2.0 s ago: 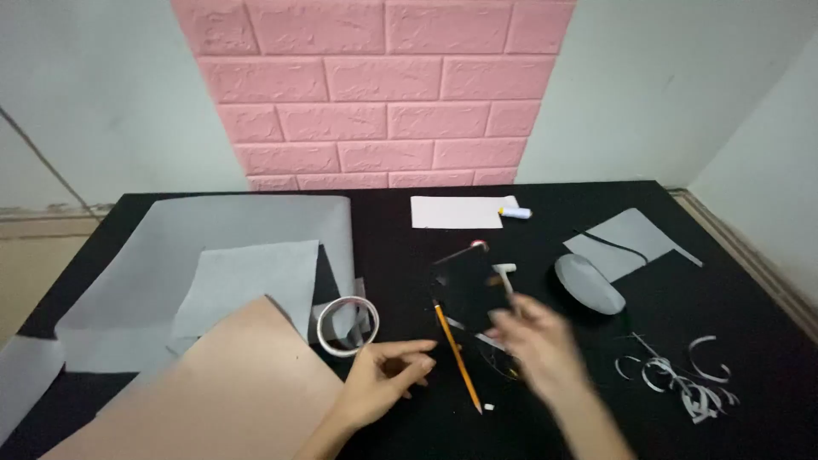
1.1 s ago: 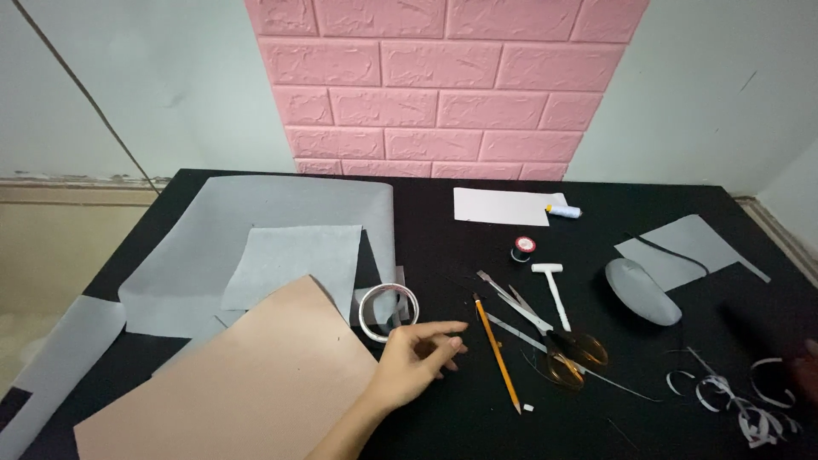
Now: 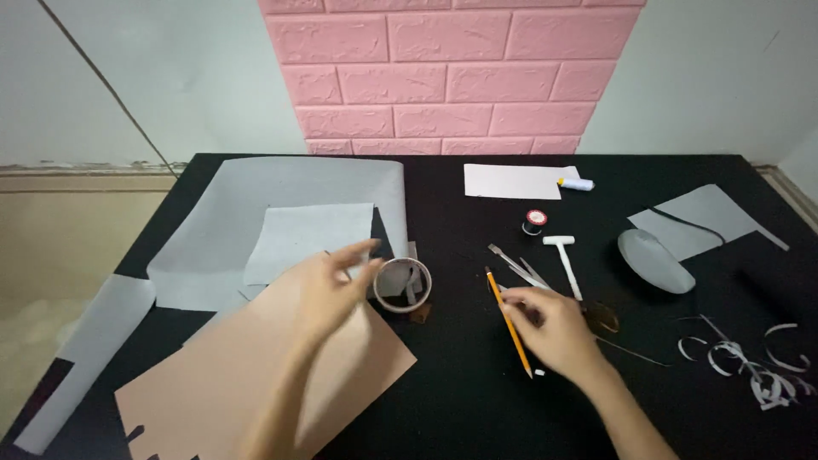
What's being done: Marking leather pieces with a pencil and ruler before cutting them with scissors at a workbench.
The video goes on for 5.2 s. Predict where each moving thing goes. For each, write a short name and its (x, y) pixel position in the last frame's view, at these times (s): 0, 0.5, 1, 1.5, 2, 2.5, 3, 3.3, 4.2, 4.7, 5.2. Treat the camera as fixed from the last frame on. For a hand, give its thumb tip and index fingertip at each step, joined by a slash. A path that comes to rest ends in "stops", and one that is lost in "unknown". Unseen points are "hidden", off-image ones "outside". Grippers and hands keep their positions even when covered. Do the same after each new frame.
brown leather sheet: (266, 373) (276, 383) (148, 114) (271, 242) stops
white tape roll: (401, 284) (399, 287) (452, 262) (454, 270) (452, 280) (444, 251) stops
small grey-backed leather rectangle: (204, 331) (204, 331) (204, 331) (204, 331) (220, 328) (372, 301) (450, 272) (507, 275) (427, 290) (432, 300) (434, 303)
left hand: (380, 267)/(376, 246) (300, 325)/(288, 295) (121, 210)/(136, 171) (275, 301)/(269, 283) (234, 328)/(233, 328) (353, 318)/(374, 279) (342, 301)/(362, 277) (349, 293)/(364, 274) (425, 300)/(432, 273) (433, 305)/(433, 272) (430, 298)/(437, 276)
right hand: (507, 308)/(500, 296) (414, 328)/(402, 299) (449, 294)/(445, 280) (448, 299)/(446, 288) (448, 309)/(446, 297) (427, 307)/(420, 289) (470, 284)/(481, 264) (541, 281)/(533, 272) (448, 299)/(444, 288) (449, 297)/(448, 277) (452, 298)/(452, 278)

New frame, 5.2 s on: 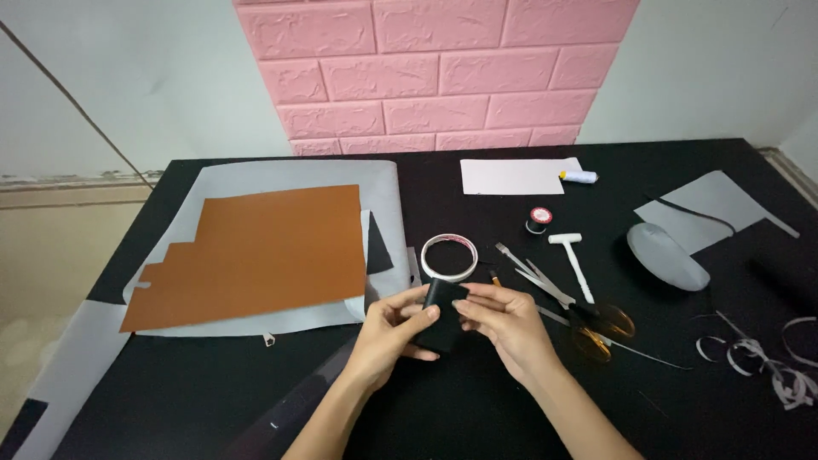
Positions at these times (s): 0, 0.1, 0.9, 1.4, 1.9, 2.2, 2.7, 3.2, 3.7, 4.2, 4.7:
brown leather sheet: (262, 256) (262, 256) (260, 250) (257, 253) (255, 250) (243, 251) (252, 248) stops
small grey-backed leather rectangle: (441, 316) (441, 317) (468, 275) (518, 230) (615, 222) (621, 206) (603, 206) stops
large leather offcut with thin tail: (703, 210) (703, 210) (703, 210) (703, 210) (703, 210) (703, 210) (719, 198) (700, 210) (698, 212) (767, 166) (790, 162)
left hand: (437, 312)/(442, 286) (436, 314)/(444, 295) (311, 309)/(323, 260) (289, 296)/(317, 269) (279, 290)/(292, 256) (280, 275)/(289, 255) (283, 288)/(295, 261) (281, 294)/(297, 263) (286, 297)/(299, 265) stops
right hand: (459, 308)/(458, 285) (457, 310)/(458, 287) (468, 281)/(482, 278) (520, 240)/(525, 238) (623, 233)/(623, 229) (622, 221)/(624, 215) (682, 224)/(688, 213) (663, 247)/(676, 234) (710, 221)/(708, 232) (794, 193)/(799, 180) (794, 228)/outside

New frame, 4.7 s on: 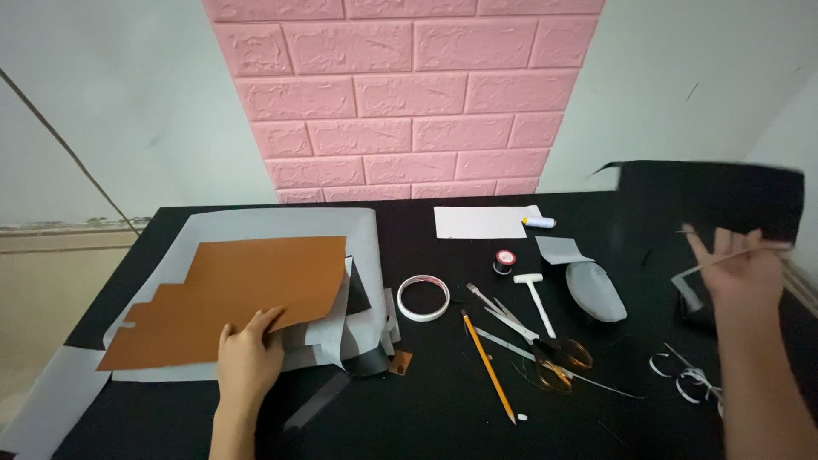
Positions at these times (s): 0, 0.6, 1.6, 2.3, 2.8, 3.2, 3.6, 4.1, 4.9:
brown leather sheet: (239, 295) (237, 297) (271, 277) stops
large leather offcut with thin tail: (707, 211) (662, 290) (679, 285) stops
black leather sheet with grey back: (322, 332) (322, 332) (277, 351) outside (331, 455) (350, 432) (346, 447) (369, 407) (251, 356)
left hand: (268, 337)/(280, 308) (266, 344)/(281, 307) (316, 333)/(302, 322) (305, 293)/(314, 298) (358, 317)/(331, 349) (374, 358)/(382, 373) (378, 374)/(393, 325) (337, 355)/(339, 347) (281, 303)/(286, 303)
right hand: (718, 267)/(743, 244) (691, 276)/(741, 285) (494, 309)/(493, 286) (470, 322)/(463, 306) (439, 325)/(417, 346) (452, 333)/(445, 293) (428, 352)/(419, 316) (463, 314)/(461, 310) (452, 321)/(468, 281)

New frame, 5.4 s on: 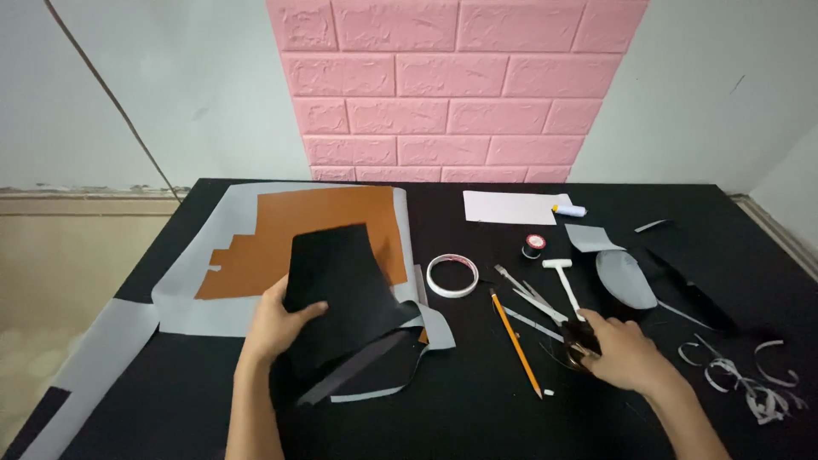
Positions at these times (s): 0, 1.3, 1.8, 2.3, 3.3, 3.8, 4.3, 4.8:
black leather sheet with grey back: (340, 296) (335, 252) (340, 251) (335, 251) (334, 250) (324, 249) (306, 238) (311, 245)
orange-handled scissors: (566, 325) (450, 322) (451, 325) (449, 327) (445, 327) (479, 293) (584, 262) (690, 278)
leather scrap with curled strip: (435, 332) (456, 295) (459, 299) (454, 302) (452, 301) (448, 315) (530, 257) (715, 285)
left hand: (325, 301)/(315, 273) (328, 275)/(319, 271) (334, 274)/(321, 283) (330, 271)/(322, 280) (327, 275)/(314, 281) (321, 265)/(314, 275) (307, 263)/(300, 268) (298, 268)/(276, 273)
right hand: (585, 359)/(581, 312) (445, 339)/(433, 328) (442, 342)/(438, 337) (436, 346)/(437, 342) (433, 349)/(434, 337) (453, 320)/(477, 292) (566, 272)/(578, 252) (666, 291)/(697, 281)

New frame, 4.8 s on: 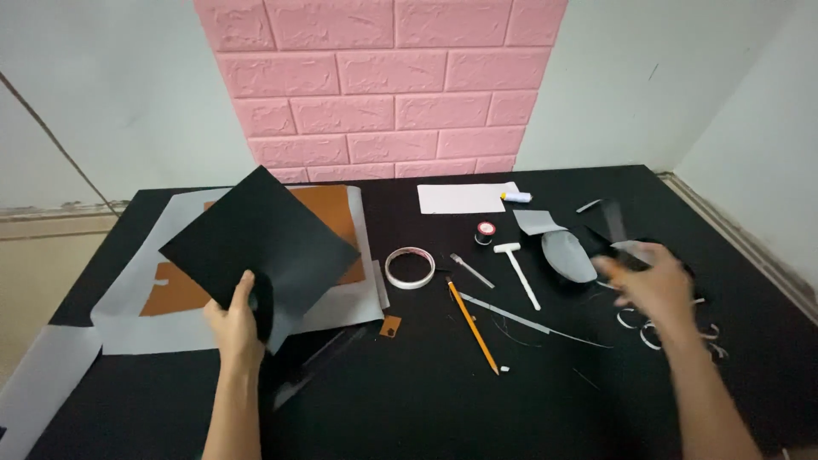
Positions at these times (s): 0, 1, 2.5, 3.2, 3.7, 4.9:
black leather sheet with grey back: (261, 249) (392, 426) (364, 427) stops
orange-handled scissors: (619, 249) (494, 320) stops
clear purple ruler: (290, 386) (290, 386) (185, 453) (163, 415) (393, 422) (417, 450)
left hand: (249, 273)/(227, 281) (287, 414)/(277, 375) outside/(195, 439) outside (390, 453)/(385, 438) (419, 449)/(416, 361)
right hand: (600, 263)/(626, 252) (425, 385)/(406, 355) (392, 418)/(375, 375) (384, 419)/(375, 367) (420, 368)/(417, 339) (474, 336)/(497, 328)

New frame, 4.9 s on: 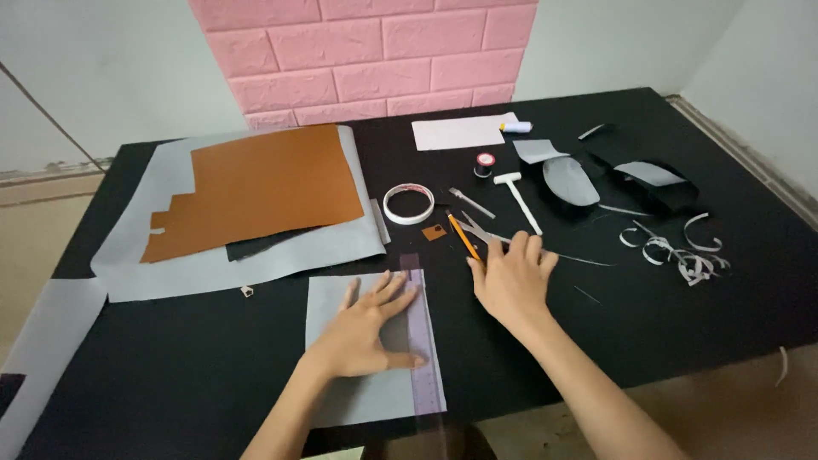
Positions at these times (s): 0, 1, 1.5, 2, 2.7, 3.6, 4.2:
orange pencil: (468, 244) (503, 239) (507, 241) (501, 241) (492, 271) (462, 280) (469, 281)
left hand: (425, 363)/(418, 286) (430, 377)/(415, 288) stops
right hand: (475, 262)/(497, 254) (479, 249)/(480, 256) (491, 244)/(483, 246) (487, 244)/(476, 249) (472, 248)/(462, 267) (441, 258)/(444, 264) (446, 258)/(444, 259)

